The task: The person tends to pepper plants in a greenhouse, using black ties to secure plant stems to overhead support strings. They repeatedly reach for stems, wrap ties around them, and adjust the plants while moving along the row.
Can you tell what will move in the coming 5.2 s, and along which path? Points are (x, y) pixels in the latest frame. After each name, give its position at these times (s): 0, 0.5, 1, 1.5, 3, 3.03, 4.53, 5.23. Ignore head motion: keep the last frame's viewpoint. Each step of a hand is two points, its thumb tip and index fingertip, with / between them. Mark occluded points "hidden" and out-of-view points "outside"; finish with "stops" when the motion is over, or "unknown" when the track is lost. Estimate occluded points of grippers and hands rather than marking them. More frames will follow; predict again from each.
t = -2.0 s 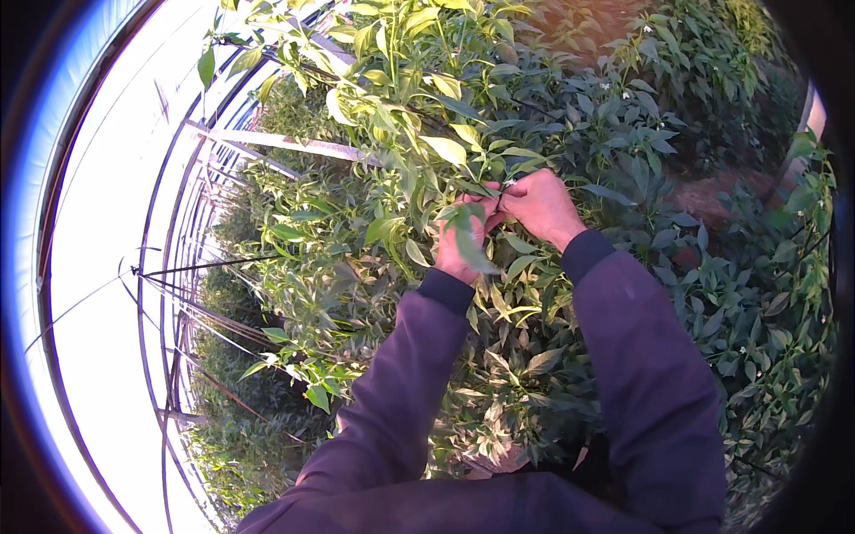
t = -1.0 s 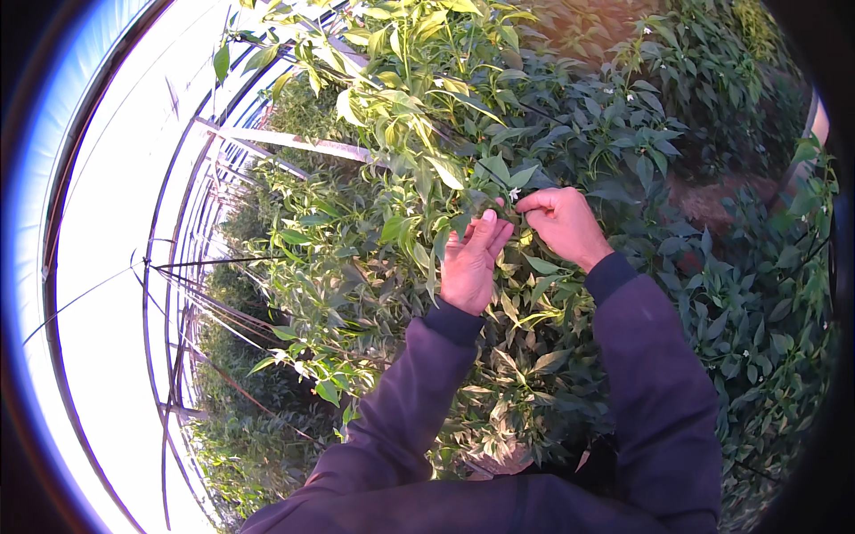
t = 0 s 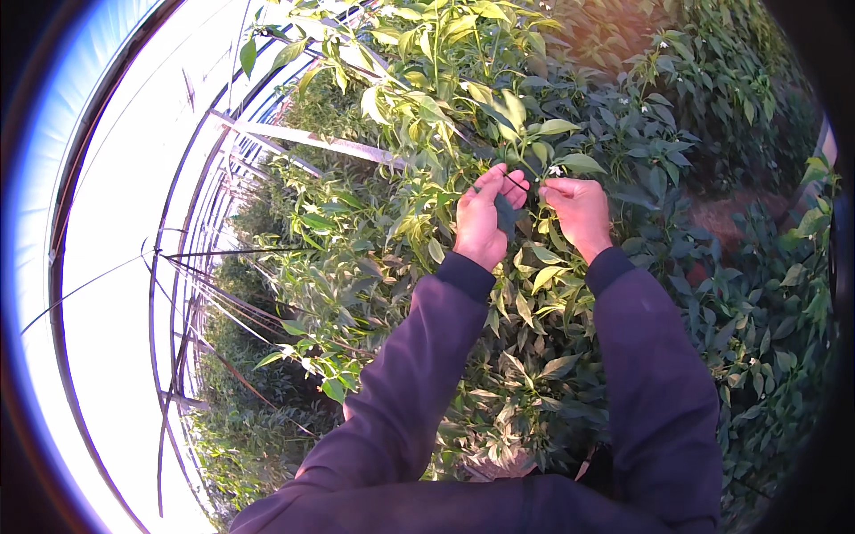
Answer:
black tie strip: (514, 166) (498, 183) (522, 190) (486, 135) hidden hidden hidden hidden
black tie strip: hidden hidden hidden hidden (638, 481) (638, 482) (644, 437) (640, 447)
flowering pepper branch: (528, 180) (509, 192) (521, 198) (531, 164) hidden hidden hidden hidden
left hand: (494, 172)/(504, 167) (500, 189)/(502, 187) (518, 213)/(513, 199) (518, 173)/(515, 160) (576, 480)/(582, 468) (577, 481)/(583, 468) (609, 463)/(615, 448) (613, 464)/(618, 451)
right hand: (544, 191)/(545, 184) (531, 209)/(530, 207) (546, 209)/(541, 206) (583, 215)/(590, 198) (645, 467)/(644, 459) (648, 465)/(646, 457) (640, 450)/(648, 443) (648, 445)/(649, 446)

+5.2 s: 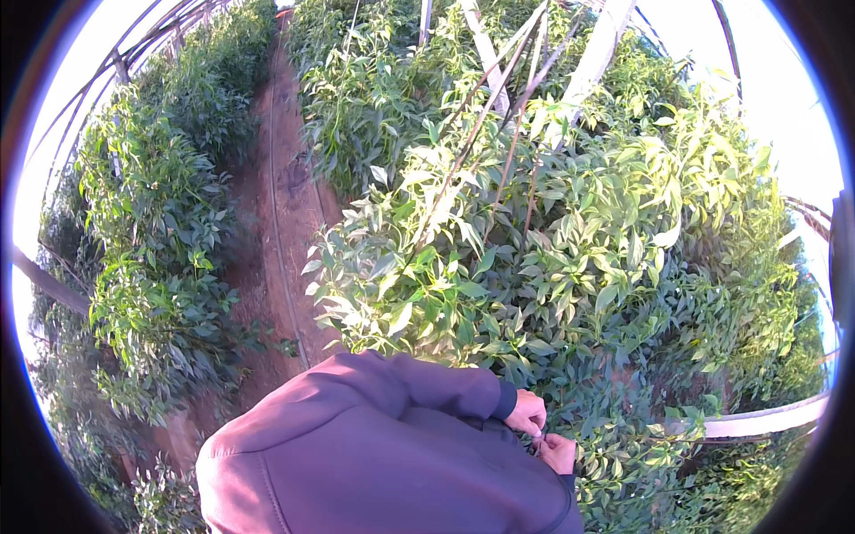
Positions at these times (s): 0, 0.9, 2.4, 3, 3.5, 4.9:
black tie strip: (542, 438) (565, 461) (630, 431) (722, 337) (722, 306) (701, 369)
left hand: (536, 435)/(534, 429) (555, 439)/(555, 444) (677, 364)/(673, 359) (811, 213)/(807, 200) (808, 189)/(795, 189) (808, 213)/(809, 211)
right hand: (537, 441)/(535, 443) (587, 446)/(593, 440) (677, 383)/(669, 377) (802, 242)/(799, 226) (801, 197)/(796, 186) (813, 240)/(812, 231)

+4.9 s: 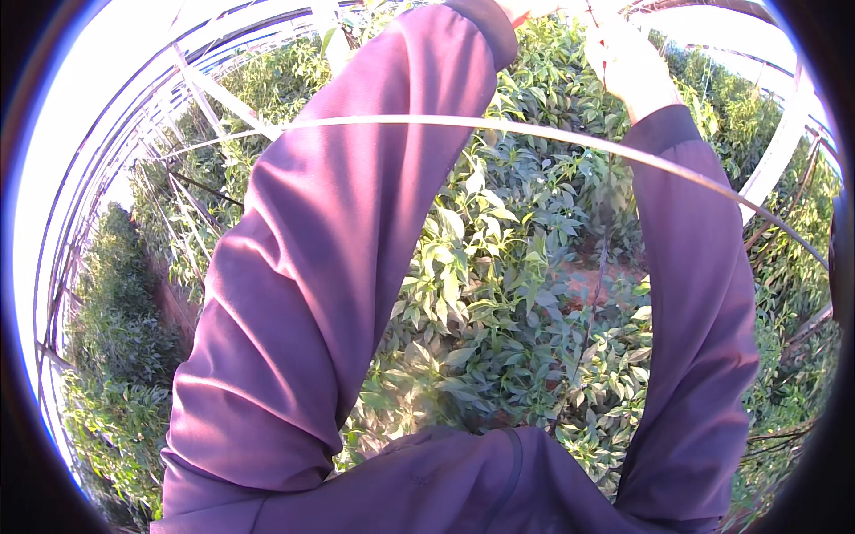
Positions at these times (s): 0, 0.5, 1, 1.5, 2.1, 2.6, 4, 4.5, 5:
black tie strip: (603, 260) (551, 258) hidden hidden (602, 305) (592, 289) (494, 202) (479, 215) (467, 225)
flowering pepper branch: hidden hidden hidden (530, 367) (519, 343) (503, 316) (455, 289) (455, 292) (465, 296)
left hand: (577, 2)/outside outside (550, 211)/(547, 208) (528, 400)/(526, 396) (550, 380)/(547, 375) (519, 322)/(514, 321) (469, 280)/(467, 283) (471, 285)/(471, 288) (479, 289)/(479, 291)
right hand: (607, 18)/(596, 12) (571, 71)/(560, 53) (689, 313)/(681, 310) (730, 341)/(726, 337) (620, 426)/(622, 419) (616, 412)/(616, 406) (517, 349)/(516, 350) (487, 336)/(489, 338) (473, 329)/(477, 333)

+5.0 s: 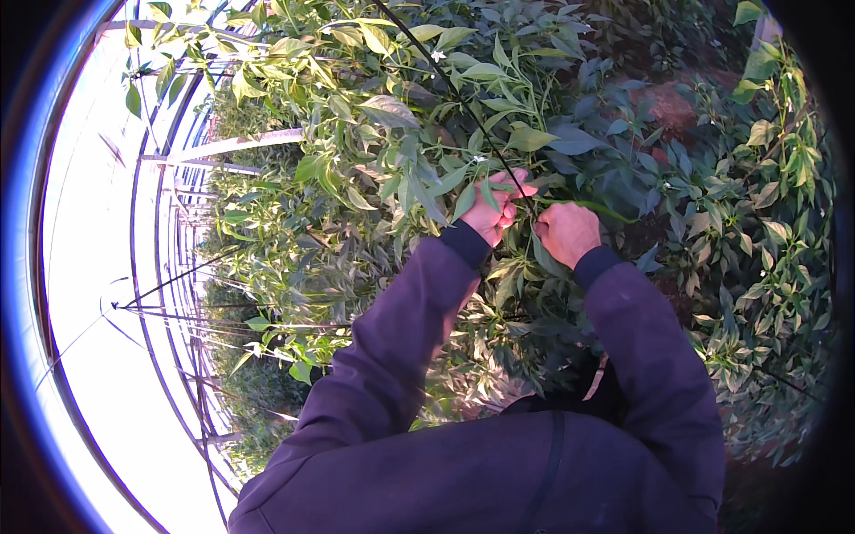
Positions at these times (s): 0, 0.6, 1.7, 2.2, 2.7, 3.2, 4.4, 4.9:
black tie strip: (461, 100) (406, 56) (480, 94) (471, 91) (471, 95) (466, 108) (462, 91) (472, 100)
flowering pepper branch: (508, 190) (491, 178) (493, 181) (493, 180) (497, 185) (485, 186) (484, 178) (488, 177)
left hand: (517, 174)/(521, 174) (520, 173)/(523, 172) (507, 178)/(509, 179) (507, 182)/(511, 177) (507, 199)/(506, 192) (465, 186)/(489, 176) (499, 177)/(501, 171) (503, 176)/(504, 171)
right hand: (540, 227)/(548, 229) (502, 214)/(494, 194) (532, 147)/(521, 165) (519, 157)/(517, 179) (517, 166)/(516, 181) (513, 181)/(511, 189) (522, 166)/(519, 170) (581, 135)/(576, 139)

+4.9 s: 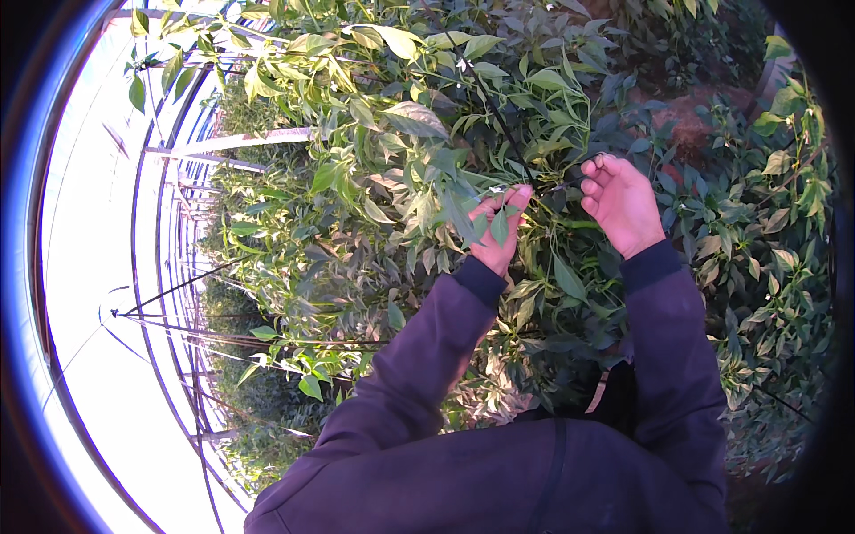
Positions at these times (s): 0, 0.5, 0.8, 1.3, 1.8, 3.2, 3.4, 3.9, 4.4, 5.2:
black tie strip: (497, 113) (512, 126) (524, 121) (536, 115) (517, 122) (436, 98) (405, 78) (425, 63) (485, 92) (499, 98)
flowering pepper branch: (513, 196) (528, 199) (543, 202) (598, 218) (568, 223) stops
flowering pepper branch: hidden hidden hidden (667, 187) (667, 187) (582, 129) (575, 126) (603, 135) (582, 144) (536, 130)
left hand: (524, 194)/(524, 188) (543, 197)/(541, 192) (560, 198)/(557, 192) (606, 246)/(604, 236) (699, 200)/(699, 192) (609, 158)/(608, 158) (595, 161)/(599, 156) (607, 169)/(607, 163) (598, 187)/(599, 163) (558, 149)/(542, 155)
right hand: (606, 157)/(601, 162) (633, 211)/(627, 207) (634, 231)/(629, 234) (680, 251)/(675, 249) (711, 267)/(706, 263) (694, 235)/(689, 234) (687, 221)/(682, 222) (655, 201)/(657, 185) (586, 185)/(581, 178) (561, 173)/(562, 173)

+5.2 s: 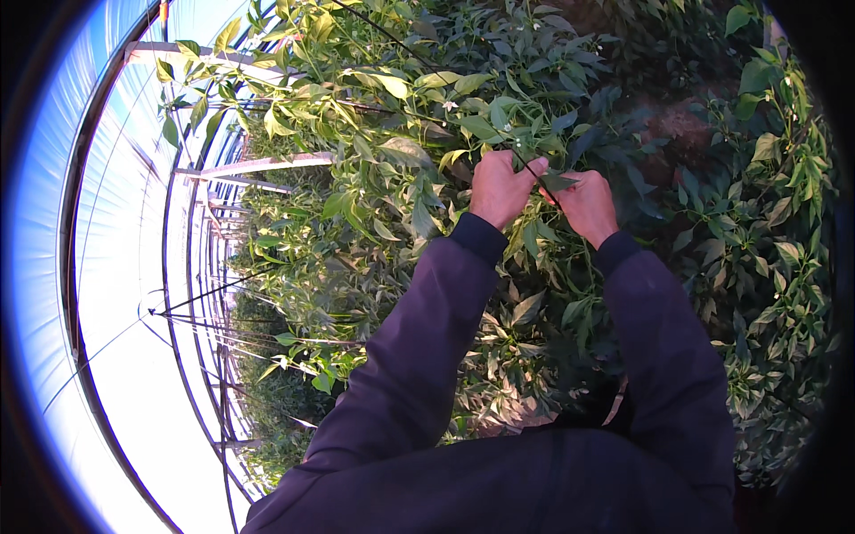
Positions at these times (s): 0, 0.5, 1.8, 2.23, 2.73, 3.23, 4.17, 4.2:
black tie strip: (488, 120) (512, 127) (510, 95) (505, 105) (501, 111) (498, 107) (473, 63) (476, 64)
flowering pepper branch: (528, 147) (521, 161) (577, 176) (564, 169) (539, 150) (539, 151) (574, 153) (576, 154)
left hand: (542, 164)/(530, 171) (541, 177)/(542, 187) (572, 156)/(561, 142) (543, 159)/(553, 145) (534, 167)/(533, 162) (525, 168)/(524, 166) (558, 178)/(566, 166) (559, 175)/(569, 166)
right hand: (550, 187)/(552, 186) (566, 197)/(562, 193) (586, 204)/(582, 186) (576, 168)/(577, 165) (557, 177)/(556, 170) (549, 184)/(553, 174) (589, 198)/(594, 175) (594, 200)/(599, 177)

